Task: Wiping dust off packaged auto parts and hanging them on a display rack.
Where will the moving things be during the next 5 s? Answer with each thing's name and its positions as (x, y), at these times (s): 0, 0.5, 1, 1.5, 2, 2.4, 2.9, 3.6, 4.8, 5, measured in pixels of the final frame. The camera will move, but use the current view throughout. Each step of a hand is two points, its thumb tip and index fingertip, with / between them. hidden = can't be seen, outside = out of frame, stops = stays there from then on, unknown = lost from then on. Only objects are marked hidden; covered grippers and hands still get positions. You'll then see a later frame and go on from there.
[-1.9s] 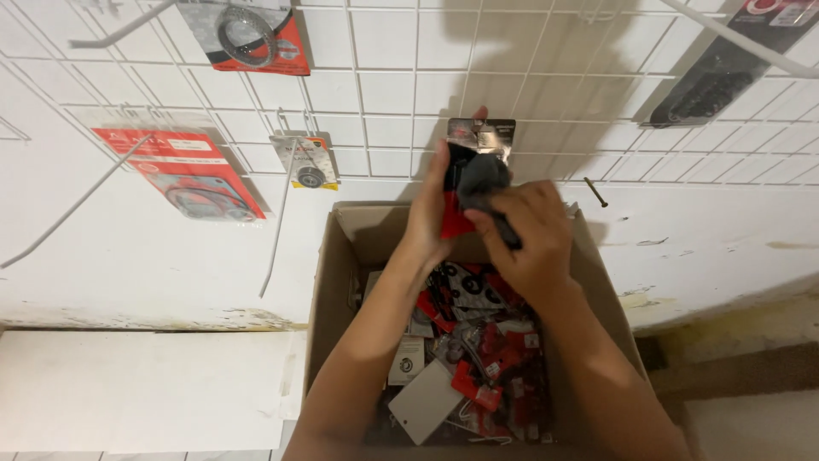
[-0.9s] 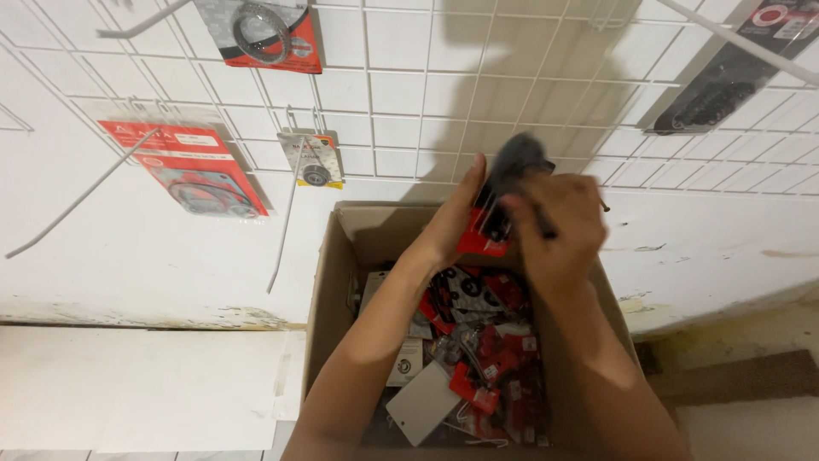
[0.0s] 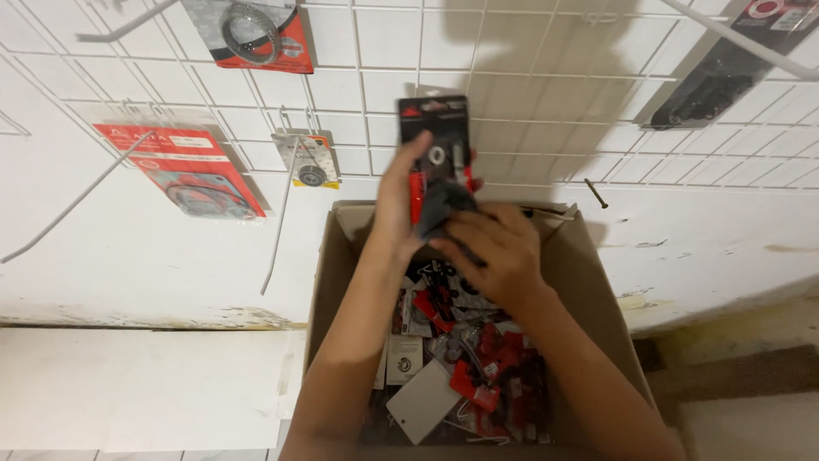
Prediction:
black and red blister pack of small metal parts: (438, 161) (433, 155) (492, 199) (469, 185) (475, 187) (475, 187) (482, 192) (475, 193) (428, 152) (428, 154)
dark gray cleaning cloth: (444, 209) (487, 190) (516, 165) (485, 188) (496, 167) (496, 171) (531, 158) (528, 160) (462, 200) (479, 185)
left hand: (418, 122)/(448, 125) (411, 127)/(447, 128) (491, 161)/(492, 156) (462, 143)/(471, 138) (455, 150)/(496, 168) (461, 150)/(495, 178) (467, 135)/(500, 162) (472, 150)/(492, 165) (368, 138)/(428, 123) (365, 133)/(426, 107)
right hand: (436, 233)/(447, 225) (478, 210)/(489, 204) (507, 181)/(513, 173) (478, 211)/(471, 206) (493, 197)/(490, 187) (488, 196)/(492, 189) (513, 175)/(527, 171) (509, 177)/(521, 173) (447, 222)/(452, 216) (465, 213)/(473, 204)

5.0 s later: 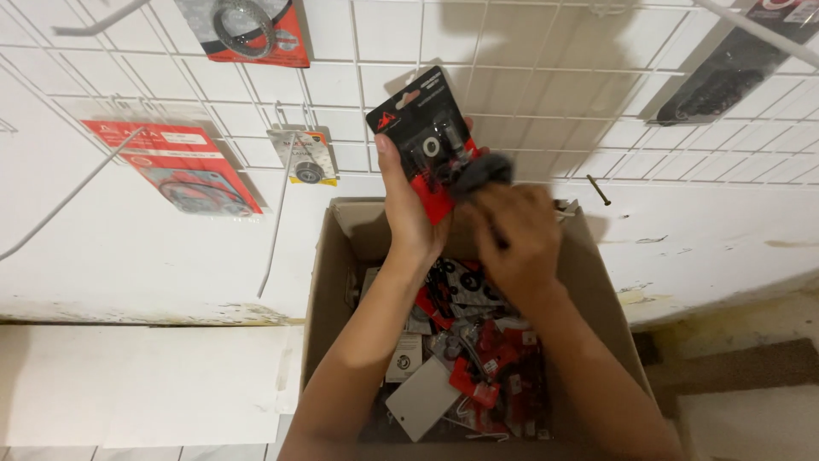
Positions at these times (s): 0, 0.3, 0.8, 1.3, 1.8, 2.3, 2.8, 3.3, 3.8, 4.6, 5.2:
black and red blister pack of small metal parts: (429, 145) (442, 145) (493, 187) (499, 192) (495, 207) (499, 203) (489, 198) (465, 169) (435, 152) (486, 169) (495, 193)
dark gray cleaning cloth: (481, 177) (463, 195) (513, 159) (556, 142) (524, 153) (537, 147) (546, 144) (514, 159) (485, 179) (490, 203) (517, 160)
left hand: (363, 123)/(426, 96) (380, 116)/(448, 103) (477, 159)/(511, 166) (502, 138)/(503, 140) (500, 146)/(505, 162) (479, 156)/(521, 178) (477, 144)/(501, 171) (431, 126)/(460, 128) (376, 111)/(440, 106) (462, 152)/(485, 131) (495, 146)/(499, 151)
right hand: (467, 206)/(475, 196) (445, 221)/(449, 212) (507, 183)/(515, 177) (545, 152)/(555, 154) (497, 185)/(510, 180) (516, 173)/(528, 168) (521, 166)/(532, 164) (497, 177)/(505, 176) (471, 197)/(481, 196) (471, 208)/(482, 207) (504, 178)/(516, 174)

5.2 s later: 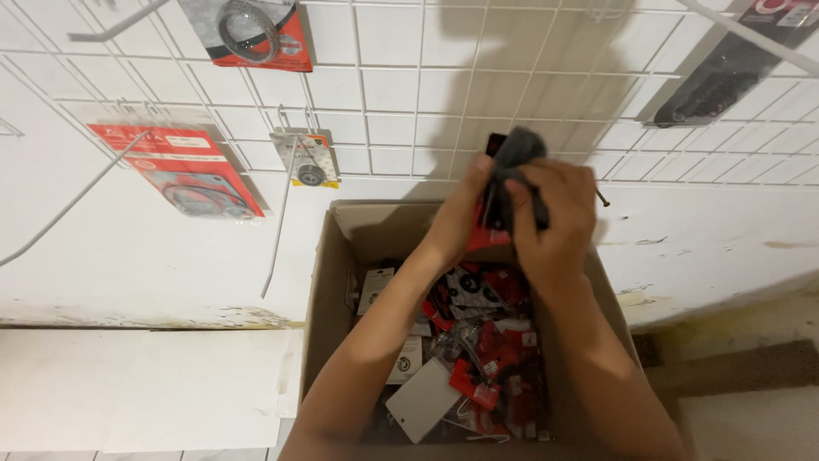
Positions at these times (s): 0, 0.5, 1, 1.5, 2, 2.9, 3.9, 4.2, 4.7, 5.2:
black and red blister pack of small metal parts: (496, 195) (437, 155) (461, 169) (522, 169) (687, 169) (670, 151) (594, 46) (592, 35) (588, 29) (602, 5)
dark gray cleaning cloth: (520, 159) (497, 278) (493, 319) (469, 334) stops
left hand: (497, 148)/(500, 154) (429, 128)/(442, 110) (444, 133)/(445, 125) (515, 133)/(519, 111) (617, 219)/(657, 172) (636, 193)/(700, 51) (555, 71)/outside (546, 69)/outside (534, 66)/outside (527, 108)/(542, 33)
right hand: (505, 179)/(517, 175) (504, 236)/(502, 231) (492, 267)/(480, 267) (567, 168)/(556, 165) (753, 207)/(777, 166) (748, 170)/outside (640, 62)/(682, 14) (639, 51)/(679, 2) (637, 48)/outside (592, 82)/(594, 66)

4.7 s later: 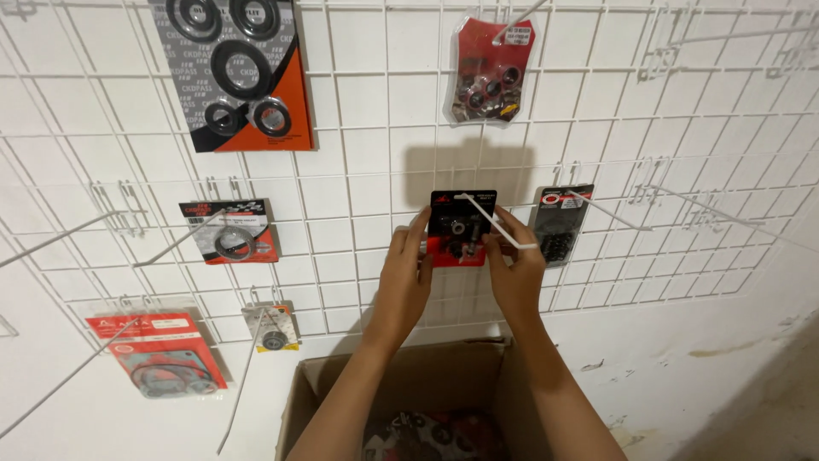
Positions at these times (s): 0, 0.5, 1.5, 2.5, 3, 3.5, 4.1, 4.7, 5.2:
dark gray cleaning cloth: outside outside outside (420, 354) (421, 340) (418, 291) (367, 296) (410, 280) (383, 296)
gray and orange card of black ring seals: (412, 435) (412, 435) (437, 433) (387, 398) (401, 383) (417, 336) (410, 325) (410, 339) (412, 330)
left hand: (425, 254)/(426, 204) (432, 278)/(428, 236) (393, 439)/(387, 448) (386, 346)/(394, 334) (375, 314)/(393, 302) (386, 294)/(420, 302) (373, 289)/(413, 290) (380, 268)/(422, 280) (373, 292)/(409, 294)
right hand: (486, 235)/(497, 207) (470, 257)/(465, 248) outside (434, 352)/(423, 311) (424, 353)/(419, 303) (435, 304)/(460, 287) (385, 342)/(391, 312) (437, 307)/(443, 282) (401, 339)/(403, 308)

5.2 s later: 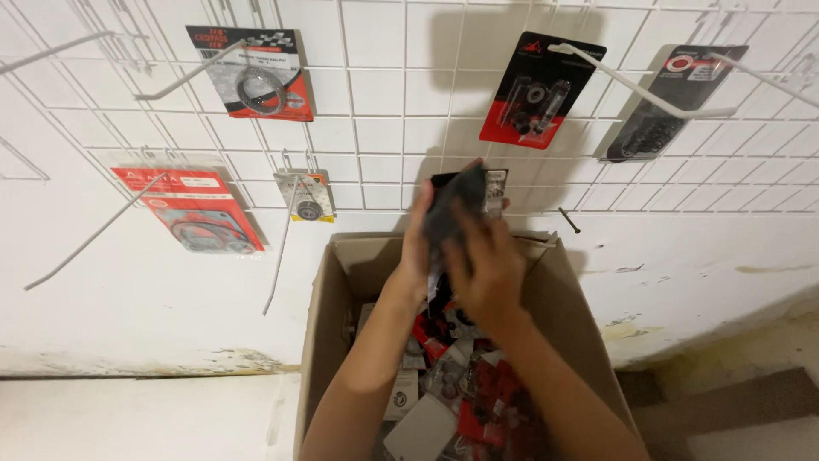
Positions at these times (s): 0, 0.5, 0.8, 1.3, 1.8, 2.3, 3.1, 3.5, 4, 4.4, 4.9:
dark gray cleaning cloth: (454, 207) (432, 231) (456, 210) (412, 252) (422, 247) (414, 260) (418, 259) (416, 256) (455, 227) (469, 222) (509, 206)
gray and orange card of black ring seals: (466, 237) (455, 233) (464, 235) (429, 221) (431, 217) (408, 208) (415, 211) (413, 214) (402, 211) (423, 220) (477, 260)
left hand: (419, 182)/(459, 186) (410, 176)/(468, 162) (409, 174)/(463, 174) (371, 179)/(431, 153) (375, 173)/(404, 165) (336, 177)/(423, 155) (347, 177)/(411, 158) (346, 185)/(393, 164) (324, 192)/(381, 160) (344, 184)/(408, 169) (438, 215)/(451, 205)
right hand: (446, 240)/(453, 205) (418, 269)/(431, 239) (445, 243)/(459, 223) (404, 283)/(417, 258) (412, 276)/(427, 260) (412, 287)/(414, 283) (405, 276)/(419, 267) (408, 282)/(421, 262) (448, 243)/(465, 238) (472, 231)/(487, 226) (491, 222)/(504, 219)

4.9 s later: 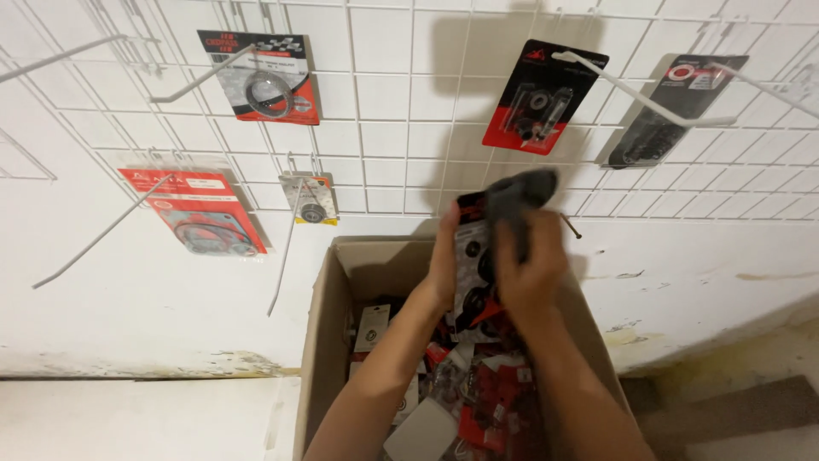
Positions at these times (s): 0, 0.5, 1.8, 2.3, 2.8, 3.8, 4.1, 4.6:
dark gray cleaning cloth: (518, 205) (499, 215) (515, 192) (486, 210) (496, 201) (470, 218) (482, 210) (473, 209)
gray and orange card of black ring seals: (484, 259) (445, 228) (468, 248) (496, 242) (469, 250) (487, 248) (476, 253) (476, 247)
left hand: (445, 214)/(458, 204) (383, 173)/(435, 168) (428, 180)/(435, 188) (454, 189)/(484, 190) (411, 192)/(466, 192) (435, 192)/(470, 198) (428, 197)/(445, 193) (442, 180)/(478, 177)
right hand: (499, 221)/(513, 218) (493, 260)/(512, 189) (497, 216)/(513, 178) (461, 241)/(472, 203) (482, 227)/(485, 191) (451, 245)/(451, 213) (464, 232)/(467, 200) (463, 236)/(465, 207)

